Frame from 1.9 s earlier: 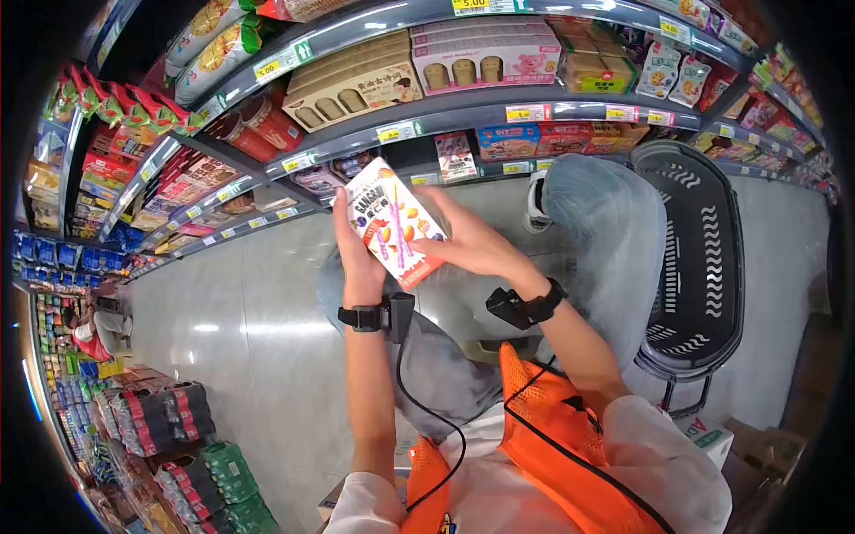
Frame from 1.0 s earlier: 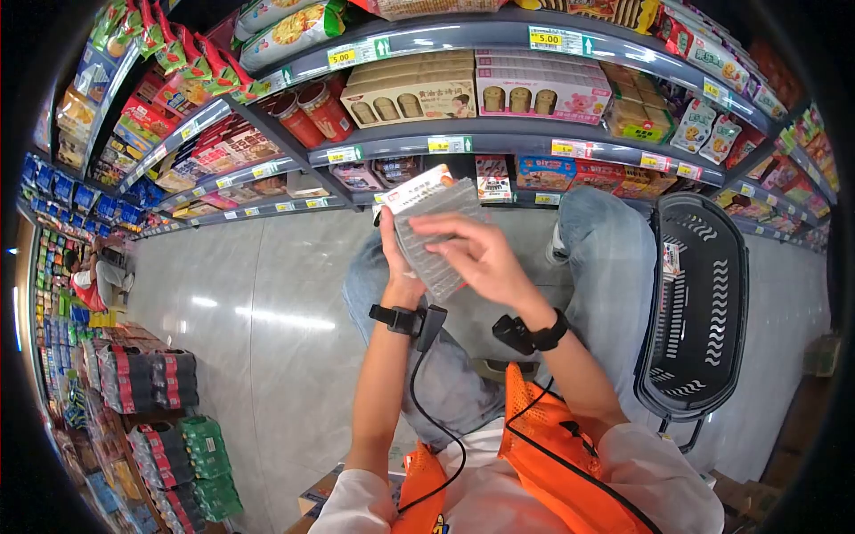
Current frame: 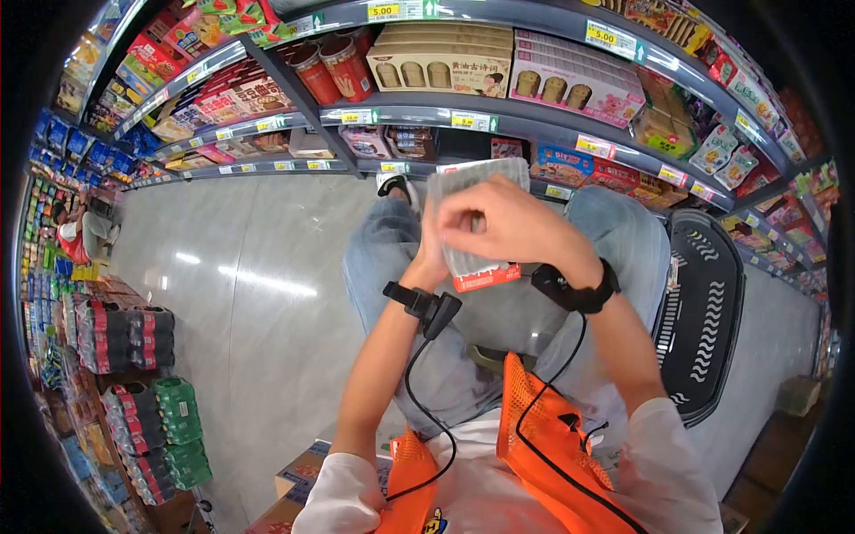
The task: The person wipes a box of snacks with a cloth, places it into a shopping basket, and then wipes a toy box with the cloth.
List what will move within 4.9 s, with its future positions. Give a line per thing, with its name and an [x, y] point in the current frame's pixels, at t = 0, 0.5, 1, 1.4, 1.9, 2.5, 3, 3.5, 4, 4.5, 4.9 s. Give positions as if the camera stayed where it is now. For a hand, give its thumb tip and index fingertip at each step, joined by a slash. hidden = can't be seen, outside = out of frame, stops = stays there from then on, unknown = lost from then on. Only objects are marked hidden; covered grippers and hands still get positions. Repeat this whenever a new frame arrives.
white and orange snack box: [478, 227] [490, 206] [477, 202] [478, 224] [485, 213] [475, 196] [480, 226] [468, 197] [475, 221] [471, 202] [480, 223]
gray striped cloth: [478, 216] [490, 253] [486, 261] [487, 188] [498, 230] [507, 269] [489, 181] [506, 256] [484, 202] [506, 263] [504, 182]
left hand: [428, 183]/[474, 183] [441, 173]/[497, 184] [431, 171]/[480, 170] [435, 177]/[470, 172] [438, 176]/[477, 174] [431, 173]/[480, 173] [437, 180]/[470, 172] [419, 176]/[464, 168] [431, 185]/[454, 175] [425, 172]/[475, 170] [436, 170]/[478, 168]
right hand: [454, 238]/[445, 229] [474, 242]/[456, 246] [474, 242]/[453, 253] [530, 152]/[496, 131] [485, 207]/[462, 188] [479, 254]/[468, 263] [530, 164]/[503, 135] [473, 274]/[463, 278] [526, 175]/[485, 135] [480, 251]/[471, 261] [517, 168]/[494, 149]

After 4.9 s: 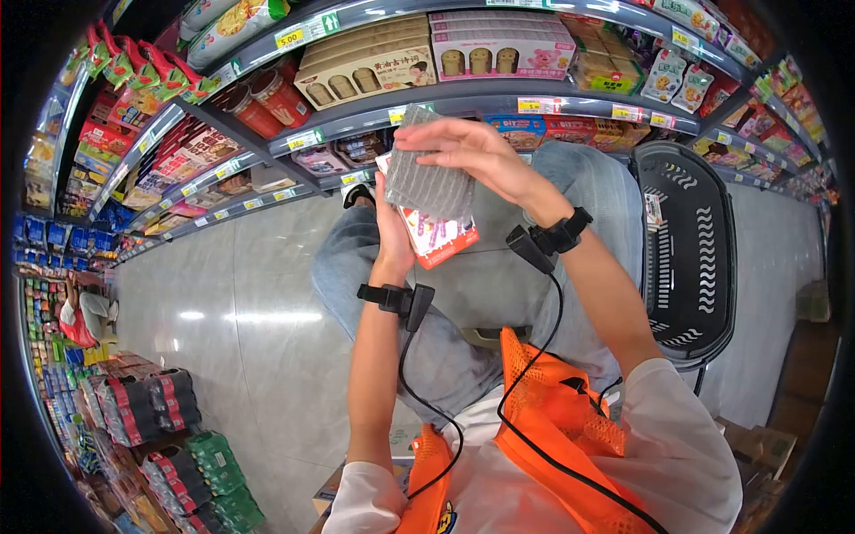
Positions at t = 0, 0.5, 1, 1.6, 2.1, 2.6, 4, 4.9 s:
white and orange snack box: [429, 211] [420, 190] [422, 189] [448, 219] [425, 187] [424, 191] [442, 215] [428, 191]
gray striped cloth: [429, 167] [458, 240] [440, 223] [445, 172] [451, 248] [437, 237] [431, 171] [451, 243]
left hand: [372, 173]/[415, 159] [369, 175]/[416, 159] [373, 177]/[416, 161] [400, 176]/[441, 173] [379, 172]/[429, 157] [381, 175]/[433, 161] [395, 176]/[427, 168] [382, 176]/[427, 168]
right hand: [437, 150]/[411, 138] [446, 233]/[432, 246] [433, 217]/[417, 224] [463, 131]/[434, 152] [418, 228]/[437, 267] [423, 179]/[412, 233] [460, 106]/[416, 125] [432, 242]/[416, 254]

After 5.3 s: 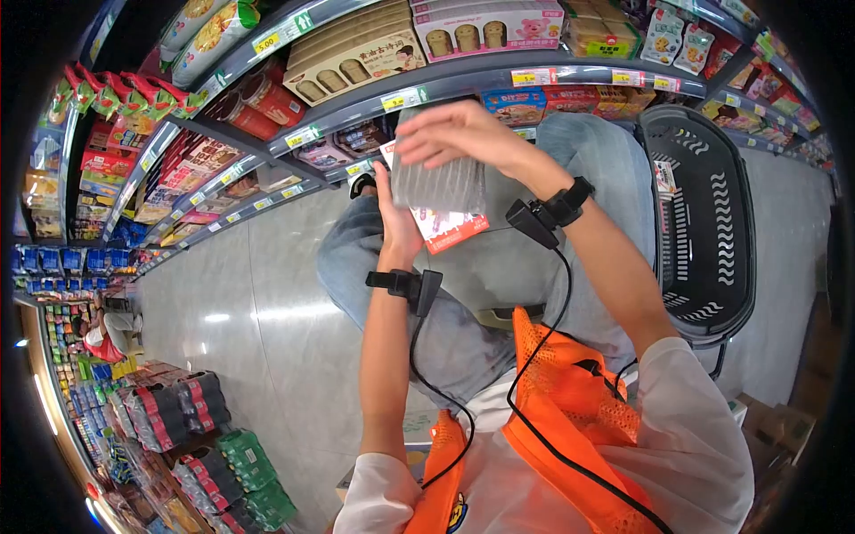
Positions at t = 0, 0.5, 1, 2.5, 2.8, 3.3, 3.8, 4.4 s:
white and orange snack box: [438, 198] [397, 191] [383, 187] [422, 197] [440, 202] [372, 173] [406, 178] [369, 154]
gray striped cloth: [438, 167] [469, 237] [417, 220] [399, 150] [424, 143] [397, 150] [416, 132] [418, 133]
left hand: [371, 164]/[411, 149] [350, 174]/[381, 156] [365, 173]/[398, 147] [361, 175]/[391, 154] [422, 183]/[442, 176] [356, 167]/[374, 147] [385, 166]/[399, 157] [391, 158]/[366, 142]
right hand: [423, 125]/[402, 134] [438, 191]/[431, 212] [418, 166]/[389, 171] [389, 188]/[375, 125] [414, 163]/[406, 129] [400, 174]/[407, 122] [412, 161]/[426, 107] [417, 140]/[437, 107]

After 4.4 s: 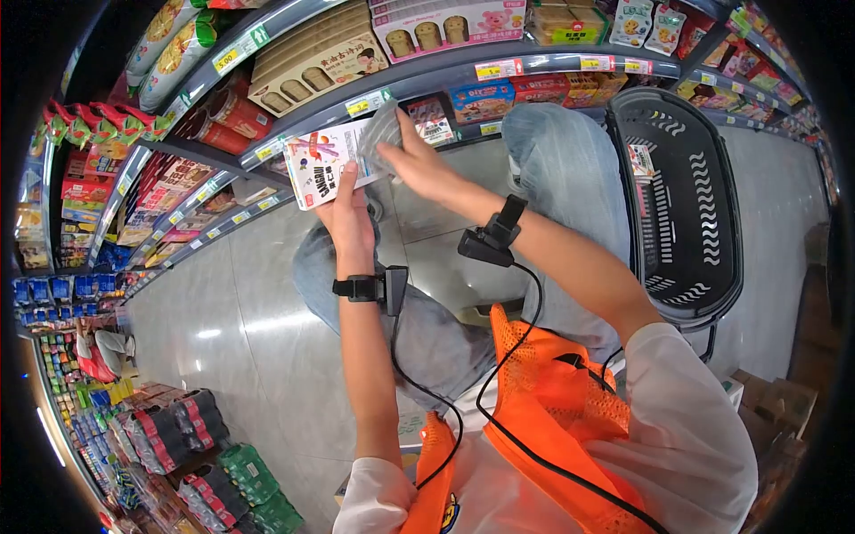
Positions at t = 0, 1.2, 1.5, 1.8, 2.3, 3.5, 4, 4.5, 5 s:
white and orange snack box: [331, 163] [328, 169] [331, 183] [332, 182] [334, 177] [339, 177] [344, 183] [339, 185] [335, 186]
gray striped cloth: [379, 138] [355, 173] [340, 204] [344, 203] [352, 199] [351, 205] [357, 200] [353, 205] [351, 205]
left hand: [352, 165]/[328, 151] [303, 182]/[334, 155] [306, 200]/[330, 174] [306, 198]/[332, 175] [315, 186]/[336, 172] [318, 188]/[344, 173] stops
right hand: [378, 145]/[398, 109] [374, 195]/[348, 153] [371, 221]/[326, 190] [371, 219]/[329, 187] [375, 216]/[330, 178] stops

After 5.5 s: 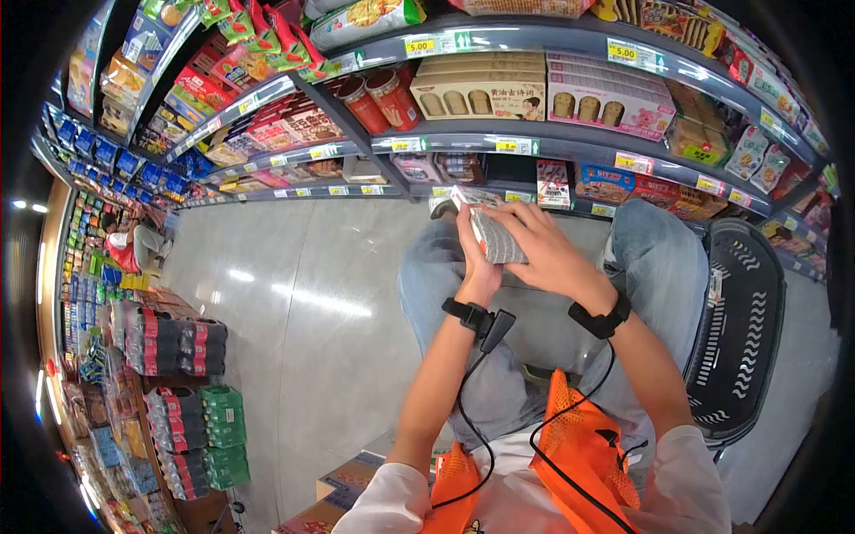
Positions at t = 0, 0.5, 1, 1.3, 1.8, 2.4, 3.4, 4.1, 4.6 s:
white and orange snack box: [480, 208] [480, 211] [477, 215] [478, 214] [480, 215] [482, 220] [479, 216] [492, 217] [517, 231]
gray striped cloth: [498, 236] [505, 237] [503, 237] [505, 238] [504, 237] [504, 238] [521, 218] [536, 219] [551, 190]
left hand: [459, 207]/[485, 207] [464, 206]/[493, 200] [462, 206]/[491, 203] [465, 205]/[492, 202] [467, 204]/[494, 204] [468, 206]/[496, 207] [451, 202]/[483, 192] [461, 206]/[485, 197] [491, 210]/[513, 208]
right hand: [511, 261]/[489, 211] [511, 265]/[492, 209] [512, 265]/[496, 208] [512, 266]/[496, 207] [510, 267]/[495, 208] [510, 269]/[497, 213] [512, 239]/[505, 207] [523, 215]/[512, 212] [533, 201]/[528, 181]

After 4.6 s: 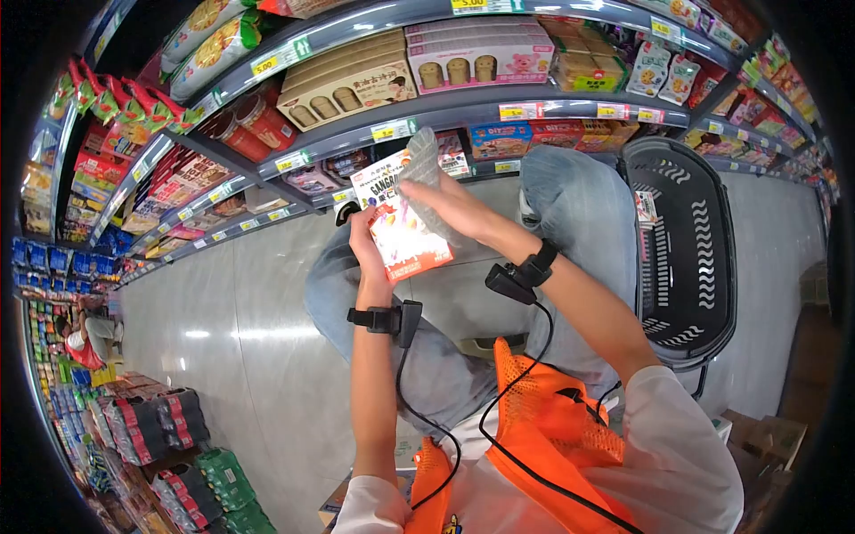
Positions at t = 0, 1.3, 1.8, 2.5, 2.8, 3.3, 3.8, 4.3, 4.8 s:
white and orange snack box: [401, 218] [399, 219] [407, 216] [418, 228] [375, 207] [381, 216] [413, 242] [408, 226] [497, 165]
gray striped cloth: [421, 167] [409, 183] [420, 175] [407, 186] [384, 218] [378, 256] [404, 185] [429, 153] [538, 132]
left hand: [367, 206]/[391, 196] [381, 214]/[394, 207] [383, 209]/[388, 205] [383, 205]/[402, 202] [368, 212]/[396, 206] [368, 211]/[397, 201] [374, 214]/[400, 206] [400, 245]/[406, 227] [489, 191]/[483, 118]
right hand: [400, 185]/[399, 164] [398, 207]/[411, 176] [403, 201]/[413, 179] [398, 217]/[417, 153] [374, 250]/[391, 187] [372, 294]/[372, 222] [397, 205]/[408, 161] [429, 187]/[433, 162] [534, 140]/[545, 97]

